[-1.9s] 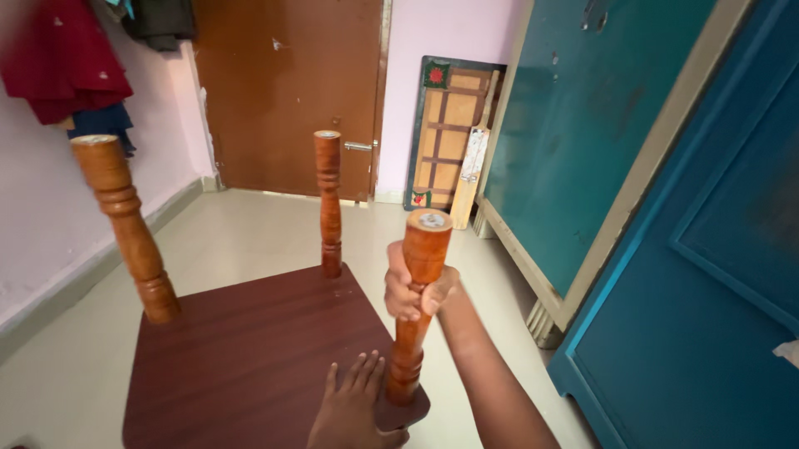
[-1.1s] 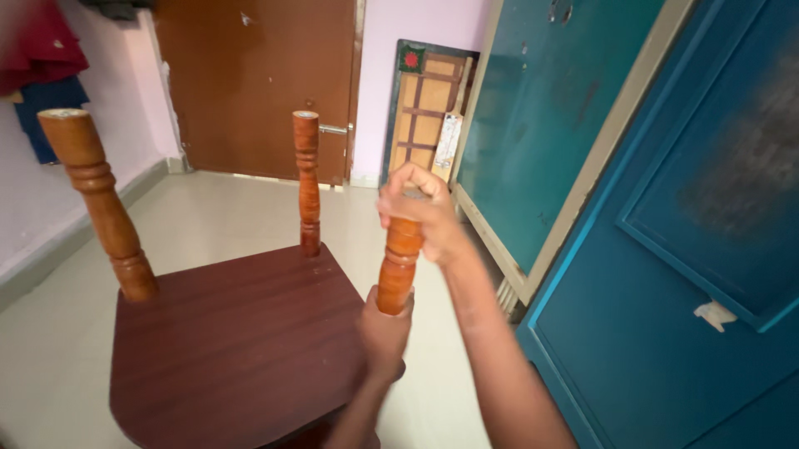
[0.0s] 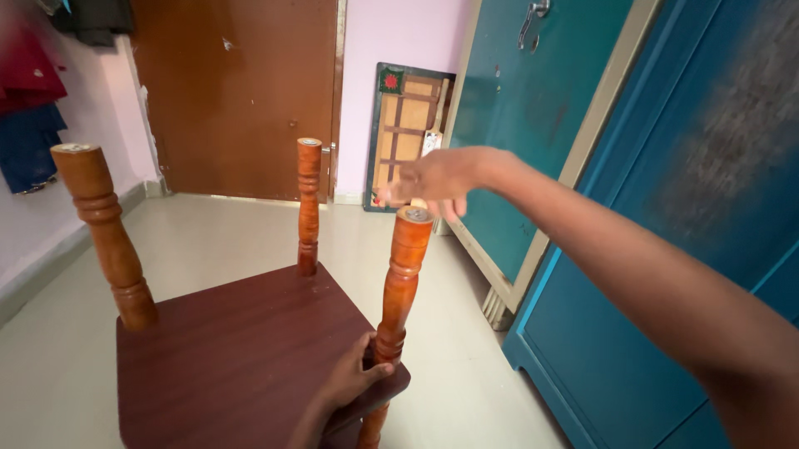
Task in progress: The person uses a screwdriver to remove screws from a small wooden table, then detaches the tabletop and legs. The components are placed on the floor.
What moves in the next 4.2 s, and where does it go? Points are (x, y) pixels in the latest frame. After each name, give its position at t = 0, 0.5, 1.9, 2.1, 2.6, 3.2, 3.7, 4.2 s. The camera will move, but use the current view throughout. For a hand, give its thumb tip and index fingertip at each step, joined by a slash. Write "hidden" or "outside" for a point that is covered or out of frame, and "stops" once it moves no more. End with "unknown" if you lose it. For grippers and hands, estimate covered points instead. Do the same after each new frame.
left hand: (394, 368)/(382, 337) (399, 375)/(380, 344) (373, 344)/(383, 328) (383, 366)/(381, 336) (389, 365)/(377, 333) (382, 354)/(377, 327) (410, 326)/(390, 307) (410, 328)/(393, 307)
right hand: (403, 198)/(406, 196) (409, 238)/(440, 231) (379, 238)/(373, 214) (381, 229)/(380, 212) (392, 216)/(398, 210) (379, 220)/(390, 207) (389, 222)/(402, 207) (386, 221)/(412, 199)

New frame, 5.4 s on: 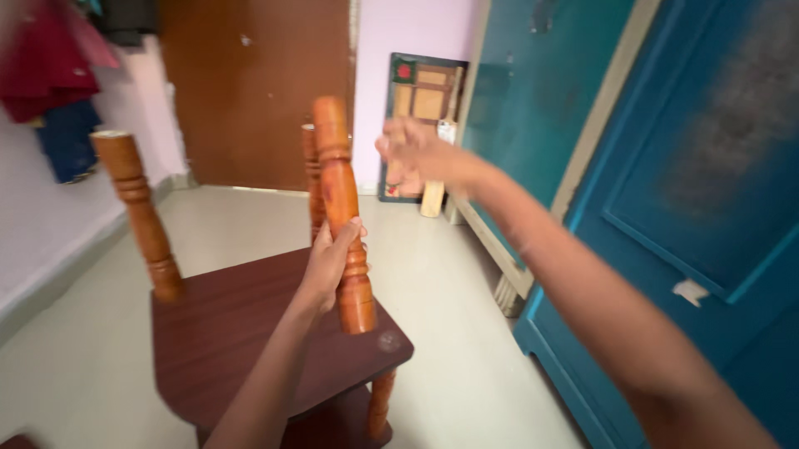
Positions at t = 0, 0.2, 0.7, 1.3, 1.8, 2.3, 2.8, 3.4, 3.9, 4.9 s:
turned wooden table leg: (342, 212) (301, 264) (60, 399) outside outside outside outside hidden hidden hidden
left hand: (357, 222)/(356, 224) (312, 232)/(327, 245) (117, 363)/(169, 364) outside outside outside outside (342, 269)/(303, 256) (339, 262)/(313, 242) (335, 255)/(316, 248)
right hand: (375, 147)/(381, 127) (325, 195)/(323, 198) (130, 413)/(161, 376) outside outside outside outside (314, 173)/(350, 158) (316, 177)/(309, 172) (297, 201)/(311, 191)

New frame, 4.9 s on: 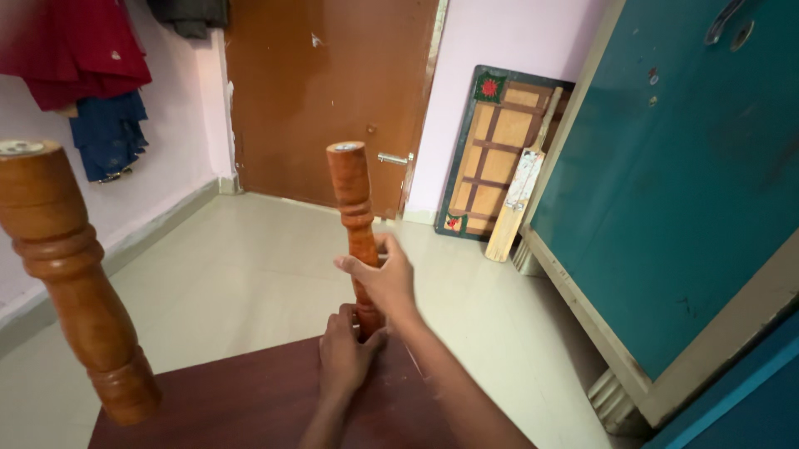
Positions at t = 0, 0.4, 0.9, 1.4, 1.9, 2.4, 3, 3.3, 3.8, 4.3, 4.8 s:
turned wooden table leg with protruding bolt: (361, 246) (399, 250) (397, 260) (386, 253) (377, 260) (372, 252) (394, 251) (402, 256) (406, 259) (403, 254) (483, 236)
left hand: (387, 335)/(361, 316) (390, 340)/(373, 309) (393, 349)/(377, 317) (384, 343)/(367, 307) (387, 346)/(370, 312) (390, 342)/(369, 315) (392, 336)/(369, 298) (395, 342)/(374, 315) (389, 341)/(381, 310) (391, 344)/(375, 297) (379, 333)/(382, 320)
right hand: (344, 258)/(367, 243) (387, 263)/(381, 256) (382, 258)/(386, 252) (365, 239)/(375, 237) (368, 268)/(352, 234) (343, 250)/(354, 236) (369, 235)/(380, 223) (394, 258)/(388, 235) (399, 265)/(393, 254) (375, 231)/(392, 233) (505, 166)/(501, 184)

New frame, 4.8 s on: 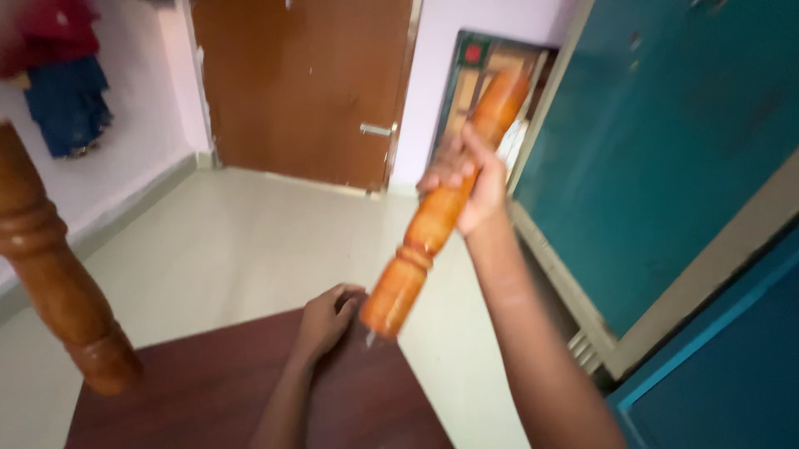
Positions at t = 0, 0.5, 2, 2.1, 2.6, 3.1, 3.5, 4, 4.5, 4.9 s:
turned wooden table leg with protruding bolt: (447, 203) (414, 303) outside outside outside outside outside hidden hidden hidden
turned wooden table leg: (56, 277) (56, 277) (56, 277) (56, 277) (56, 277) (56, 277) (56, 277) (56, 277) (48, 304) (23, 294)
left hand: (353, 300)/(356, 288) (328, 398)/(366, 393) outside outside outside outside outside outside (169, 399)/(43, 404) (146, 400)/(32, 388)
right hand: (470, 130)/(466, 149) (415, 202)/(427, 224) outside outside outside outside outside outside (17, 274)/(65, 238) (28, 304)/(29, 261)

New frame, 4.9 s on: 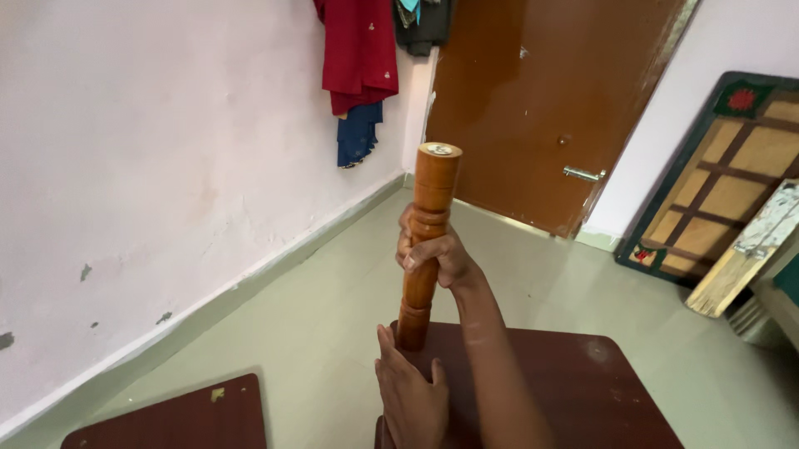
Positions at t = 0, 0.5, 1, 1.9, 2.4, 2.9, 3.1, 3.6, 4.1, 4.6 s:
turned wooden table leg: (424, 256) (413, 258) (407, 262) (418, 265) (414, 265) (412, 274) (407, 271) (412, 267) (409, 270) (414, 265)
left hand: (436, 362)/(374, 323) (436, 336)/(381, 304) (428, 327)/(394, 316) (428, 325)/(391, 305) (431, 341)/(386, 325) (431, 341)/(387, 320) (423, 334)/(392, 313) (398, 330)/(388, 310) (379, 333)/(388, 307) (424, 332)/(399, 307)
right hand: (412, 263)/(414, 234) (394, 219)/(416, 191) (387, 178)/(402, 159) (393, 195)/(436, 184) (404, 213)/(435, 185) (409, 217)/(414, 202) (392, 218)/(420, 204) (404, 210)/(450, 205) (401, 213)/(430, 211) (415, 212)/(434, 189)

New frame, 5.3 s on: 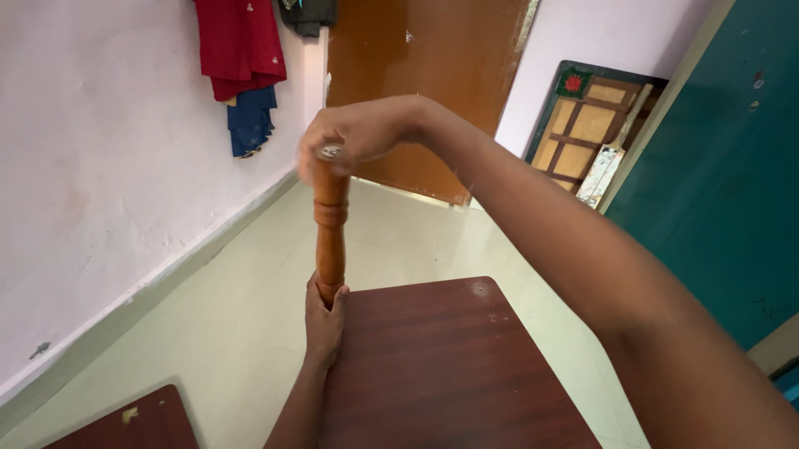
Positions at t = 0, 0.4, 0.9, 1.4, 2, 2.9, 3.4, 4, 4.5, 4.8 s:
left hand: (348, 283)/(321, 266) (348, 284)/(320, 263) (339, 285)/(323, 261) (334, 275)/(330, 244) (349, 272)/(328, 245) (346, 266)/(318, 239) (355, 265)/(320, 244) (353, 260)/(309, 238) (357, 261)/(320, 245) (356, 268)/(335, 242)
right hand: (322, 179)/(296, 176) (326, 160)/(316, 161) (348, 186)/(325, 182) (354, 191)/(338, 179) (328, 181)/(312, 172) (337, 182)/(330, 155) (326, 164)/(349, 157) (313, 180)/(306, 167) (340, 181)/(325, 183) (324, 176)/(353, 169)

